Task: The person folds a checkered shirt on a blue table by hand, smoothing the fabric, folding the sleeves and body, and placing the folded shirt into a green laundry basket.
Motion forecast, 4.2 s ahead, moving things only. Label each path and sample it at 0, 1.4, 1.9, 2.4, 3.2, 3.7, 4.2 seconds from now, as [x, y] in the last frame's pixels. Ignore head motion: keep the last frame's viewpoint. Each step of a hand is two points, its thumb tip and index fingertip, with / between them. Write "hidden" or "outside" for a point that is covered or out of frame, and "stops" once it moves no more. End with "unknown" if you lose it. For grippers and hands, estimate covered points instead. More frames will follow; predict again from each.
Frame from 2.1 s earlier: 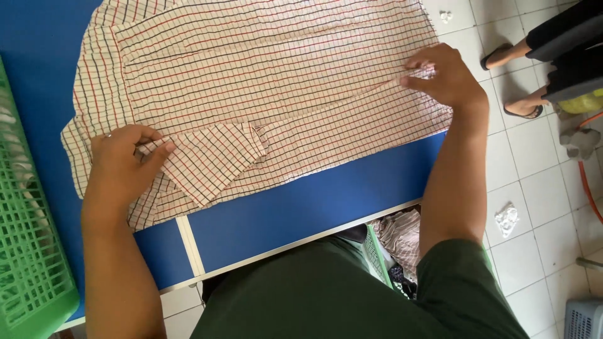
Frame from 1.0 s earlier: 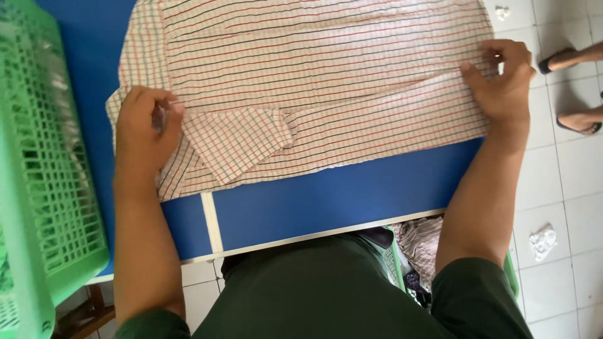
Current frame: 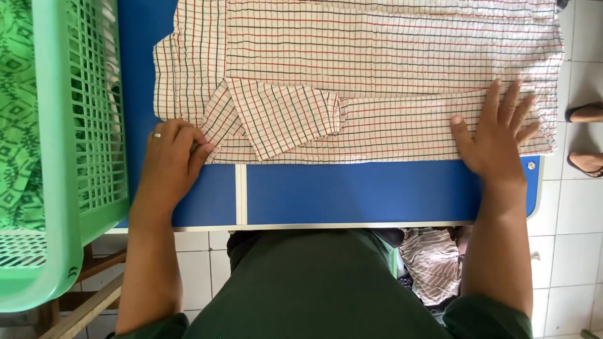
white checkered shirt: [360, 68] [355, 68] [365, 60] [368, 55] [368, 55] [368, 55] [371, 46]
left hand: [212, 145]/[201, 144] [240, 153]/[207, 144] [186, 147]/[186, 140] [271, 146]/[258, 109] [283, 106]/[290, 78] [283, 90]/[284, 76] [291, 100]/[283, 90]
right hand: [454, 115]/[498, 82] [508, 131]/[537, 108] [428, 131]/[465, 86] [301, 159]/[293, 115] [398, 91]/[401, 73] [318, 103]/[317, 85] [316, 110]/[324, 106]

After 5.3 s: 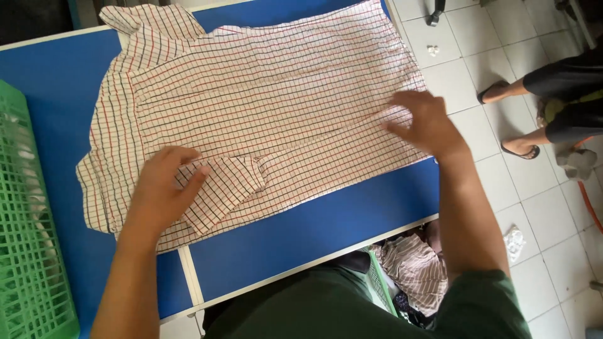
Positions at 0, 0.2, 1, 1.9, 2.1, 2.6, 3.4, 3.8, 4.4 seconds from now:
white checkered shirt: [259, 122] [259, 122] [263, 115] [284, 151] [283, 151] [282, 150] [270, 145] [268, 154] [268, 154]
left hand: [207, 171]/[200, 159] [145, 120]/[142, 121] [115, 69]/[115, 66] [137, 160]/[131, 151] [150, 155]/[129, 135] [151, 152]/[136, 145] [129, 140]/[127, 136] [127, 148]/[125, 124] [129, 149]/[124, 124]
right hand: [383, 126]/[384, 105] [396, 59]/[401, 47] [366, 16]/[365, 6] [404, 99]/[401, 91] [403, 103]/[399, 95] [413, 93]/[413, 85] [296, 104]/[290, 81] [230, 128]/[224, 98] [376, 60]/[385, 38]

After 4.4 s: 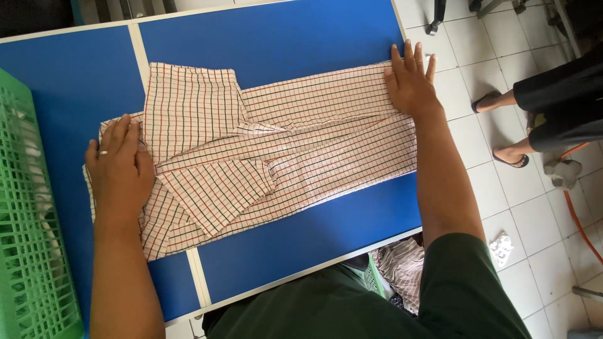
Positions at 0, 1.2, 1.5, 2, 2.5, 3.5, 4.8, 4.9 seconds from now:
white checkered shirt: [278, 153] [263, 158] [261, 158] [246, 165] [260, 159] [278, 148] stops
left hand: [141, 148]/[136, 122] [108, 151]/[106, 141] [120, 151]/[118, 138] [165, 175]/[129, 129] [154, 164]/[142, 127] [176, 168]/[160, 124] [179, 164]/[176, 122] [181, 167]/[180, 127]
right hand: [387, 68]/[394, 47] [197, 82]/[230, 72] [206, 86]/[220, 79] [218, 147]/[225, 129] [233, 129]/[245, 111] [234, 142]/[222, 111] [186, 168]/[176, 128] [184, 175]/[180, 137]

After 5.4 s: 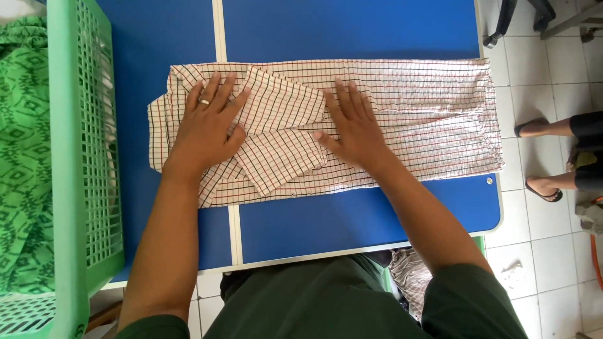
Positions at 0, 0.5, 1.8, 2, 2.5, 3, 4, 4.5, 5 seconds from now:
left hand: [241, 128]/[250, 92] [262, 142]/[245, 89] [251, 131]/[242, 89] [153, 90]/[170, 62] [189, 149]/[191, 154] [195, 195]/[177, 202] [175, 203]/[172, 208] [183, 202]/[176, 203] [173, 183]/[151, 170]
right hand: [312, 133]/[326, 93] [273, 116]/[268, 76] [421, 115]/[438, 81] [420, 117]/[439, 84] [418, 115]/[437, 87] [327, 118]/[324, 100] [196, 108]/[174, 57] [193, 87]/[195, 57] [208, 147]/[205, 132]

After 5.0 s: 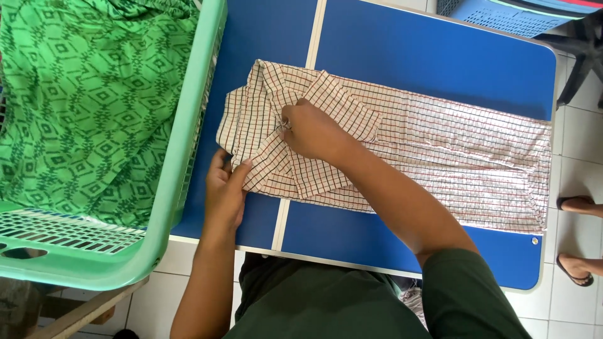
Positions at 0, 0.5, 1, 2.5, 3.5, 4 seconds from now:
white checkered shirt: [382, 151] [382, 151] [385, 153] [404, 150] [429, 166] [386, 160]
left hand: [253, 158]/[232, 142] [267, 173]/[237, 153] [303, 181]/[229, 154] [402, 200]/[389, 172] [435, 104]/[453, 81] [336, 173]/[327, 165]
right hand: [286, 135]/[285, 122] [298, 126]/[285, 94] [312, 89]/[302, 55] [417, 64]/[419, 61] [534, 181]/[529, 165] [474, 163]/[474, 132]

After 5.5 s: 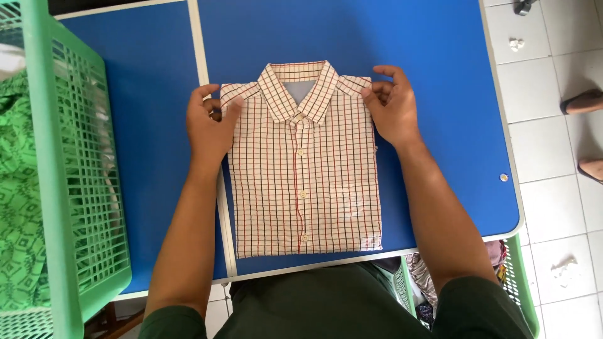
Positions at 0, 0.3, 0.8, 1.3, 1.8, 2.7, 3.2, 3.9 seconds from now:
left hand: [235, 99]/[216, 89] [229, 97]/[206, 79] [237, 138]/[227, 140] [243, 145]/[231, 154] [229, 139]/[237, 152] [231, 143]/[211, 118] [282, 152]/[260, 118] [264, 145]/[244, 115]
right hand: [367, 90]/[375, 70] [369, 87]/[382, 67] [359, 142]/[372, 139] [358, 133]/[367, 128] [361, 135]/[365, 109] [361, 137]/[374, 101] [305, 154]/[320, 114] [344, 117]/[347, 85]

